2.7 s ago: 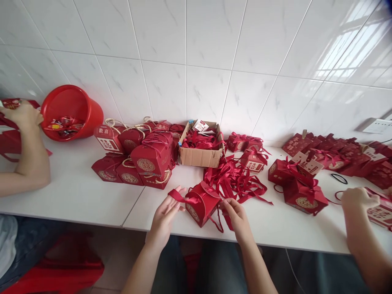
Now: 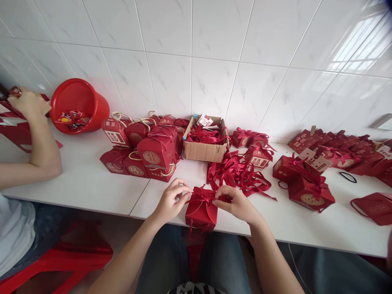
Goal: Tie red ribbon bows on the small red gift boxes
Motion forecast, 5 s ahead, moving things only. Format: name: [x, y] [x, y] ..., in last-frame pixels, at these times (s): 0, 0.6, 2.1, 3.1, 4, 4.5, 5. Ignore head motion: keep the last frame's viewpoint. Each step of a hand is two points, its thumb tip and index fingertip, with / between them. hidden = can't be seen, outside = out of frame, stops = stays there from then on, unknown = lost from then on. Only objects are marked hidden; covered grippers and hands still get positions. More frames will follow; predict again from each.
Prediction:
small red gift box: [202, 209] [201, 208] [199, 210] [199, 208] [222, 211] [322, 212] [320, 211]
red satin ribbon: [203, 198] [206, 192] [194, 201] [199, 200] [223, 212] [335, 210] [342, 203]
left hand: [190, 193]/[192, 194] [184, 191]/[187, 191] [187, 199]/[188, 196] [183, 193]/[184, 193] [176, 198]/[176, 191] stops
right hand: [214, 201]/[216, 203] [221, 206]/[225, 208] [214, 202]/[211, 198] [219, 204]/[217, 206] [222, 227]/[243, 207] [297, 215]/[340, 227] [242, 211]/[250, 200]

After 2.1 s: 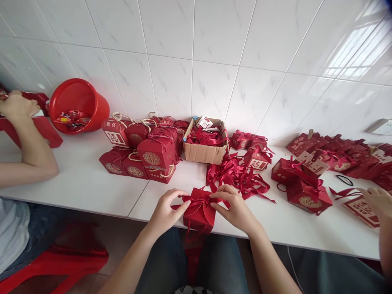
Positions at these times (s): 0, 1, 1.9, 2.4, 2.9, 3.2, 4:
small red gift box: [200, 212] [200, 209] [223, 213] [321, 215] [334, 202] stops
red satin ribbon: [202, 200] [204, 200] [225, 213] [333, 213] [341, 205] stops
small red gift box: [156, 150] [156, 150] [156, 150] [156, 150] [156, 150] [156, 150] [186, 188]
left hand: [187, 200]/[188, 198] [183, 195]/[184, 195] [175, 200]/[176, 193] [176, 199]/[178, 192] [174, 198]/[176, 192] [163, 170]/[144, 157] [190, 205]/[165, 181]
right hand: [214, 203]/[210, 200] [219, 206]/[217, 208] [222, 229]/[243, 209] [296, 217]/[338, 230] [242, 213]/[250, 202] [232, 209]/[239, 200] [239, 210]/[237, 210]

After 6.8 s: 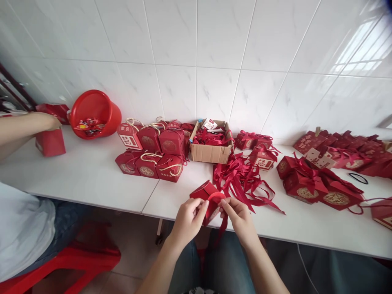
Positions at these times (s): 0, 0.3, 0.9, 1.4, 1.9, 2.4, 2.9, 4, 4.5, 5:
small red gift box: [206, 201] [207, 200] [210, 199] [211, 200] [213, 199] [210, 203] [209, 198] [213, 204] [216, 209] [215, 209]
red satin ribbon: [223, 222] [221, 221] [218, 224] [224, 227] [227, 221] [221, 207] [229, 191] [224, 223] [229, 229] [221, 204]
left hand: [207, 202]/[205, 214] [207, 192]/[201, 208] [210, 195]/[213, 199] [211, 191]/[214, 195] [214, 192]/[217, 193] [212, 178]/[219, 177] [197, 184]/[197, 182] [200, 189]/[198, 198] [206, 191]/[201, 201] [196, 193]/[192, 201]
right hand: [223, 200]/[219, 208] [220, 202]/[216, 208] [220, 200]/[219, 200] [219, 198]/[220, 197] [220, 194]/[221, 191] [220, 186]/[214, 181] [244, 171]/[242, 180] [207, 188]/[208, 193] [212, 189]/[211, 195] [220, 185]/[219, 182]

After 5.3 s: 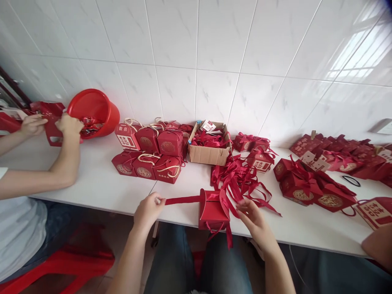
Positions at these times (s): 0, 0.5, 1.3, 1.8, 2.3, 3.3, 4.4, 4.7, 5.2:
red satin ribbon: [196, 199] [198, 202] [203, 200] [209, 195] [217, 187] [215, 178] [220, 191] [215, 196] [214, 195]
left hand: [165, 199]/[163, 202] [200, 216]/[205, 224] [188, 197]/[195, 196] [182, 193]/[182, 202] [201, 177]/[205, 181] [212, 184]/[212, 187] [193, 177]/[194, 180] [187, 199]/[181, 204] [199, 195]/[198, 207]
right hand: [240, 210]/[239, 206] [236, 221]/[233, 232] [235, 205]/[223, 205] [243, 185]/[238, 186] [231, 175]/[225, 174] [225, 168]/[214, 179] [247, 187]/[241, 202] [252, 200]/[248, 213] [232, 204]/[227, 191]

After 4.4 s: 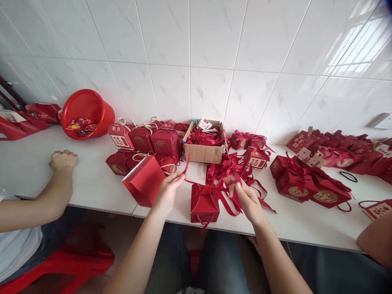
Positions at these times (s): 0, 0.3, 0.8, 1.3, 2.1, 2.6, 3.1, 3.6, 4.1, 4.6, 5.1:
small red gift box: [205, 203] [208, 203] [206, 201] [203, 208] [203, 208] [203, 207] [201, 206] [200, 207] [212, 212] [316, 210] [314, 207]
red satin ribbon: [211, 189] [209, 195] [207, 194] [203, 197] [205, 195] [205, 194] [202, 199] [201, 196] [213, 202] [323, 204] [324, 201]
left hand: [184, 176]/[185, 179] [180, 199]/[175, 203] [192, 194]/[190, 206] [193, 199]/[195, 207] [199, 201]/[209, 199] [199, 196]/[205, 199] [176, 196]/[186, 193] [183, 200]/[181, 188] [184, 203]/[184, 193] [185, 203]/[189, 199] [167, 187]/[171, 183]
right hand: [237, 185]/[232, 200] [245, 198]/[242, 210] [224, 203]/[219, 190] [221, 190]/[220, 197] [206, 202]/[205, 204] [208, 202]/[208, 204] [223, 206]/[226, 209] [220, 219]/[222, 192] [223, 228]/[239, 191] [300, 207]/[340, 211] [265, 213]/[287, 206]

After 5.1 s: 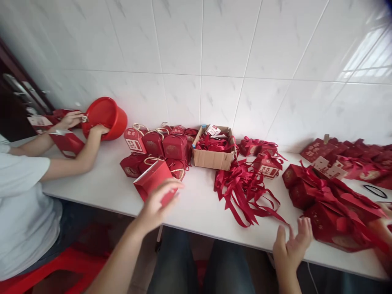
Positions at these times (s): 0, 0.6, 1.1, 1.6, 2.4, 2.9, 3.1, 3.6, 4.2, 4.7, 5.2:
small red gift box: [176, 147] [176, 147] [180, 148] [207, 169] [208, 199] stops
red satin ribbon: hidden hidden hidden [262, 217] [254, 260] [243, 262] [240, 272] [241, 258] [277, 245] [259, 221] [235, 229]
left hand: [179, 192]/[183, 188] [184, 148]/[167, 141] [187, 148]/[171, 137] [203, 183]/[197, 157] [205, 175]/[209, 183] [211, 197]/[218, 200] [238, 273]/[226, 280] [197, 233]/[186, 245] [228, 279]/[218, 292] outside [205, 215]/[201, 203]
right hand: [279, 226]/[306, 220] [266, 223]/[272, 212] [251, 223]/[251, 215] [264, 222]/[263, 225] [261, 267]/[251, 273] [249, 275]/[234, 268] [232, 280]/[221, 282] [293, 275]/[291, 288] [333, 225]/[325, 214] [269, 181]/[267, 173] [223, 185]/[223, 184]

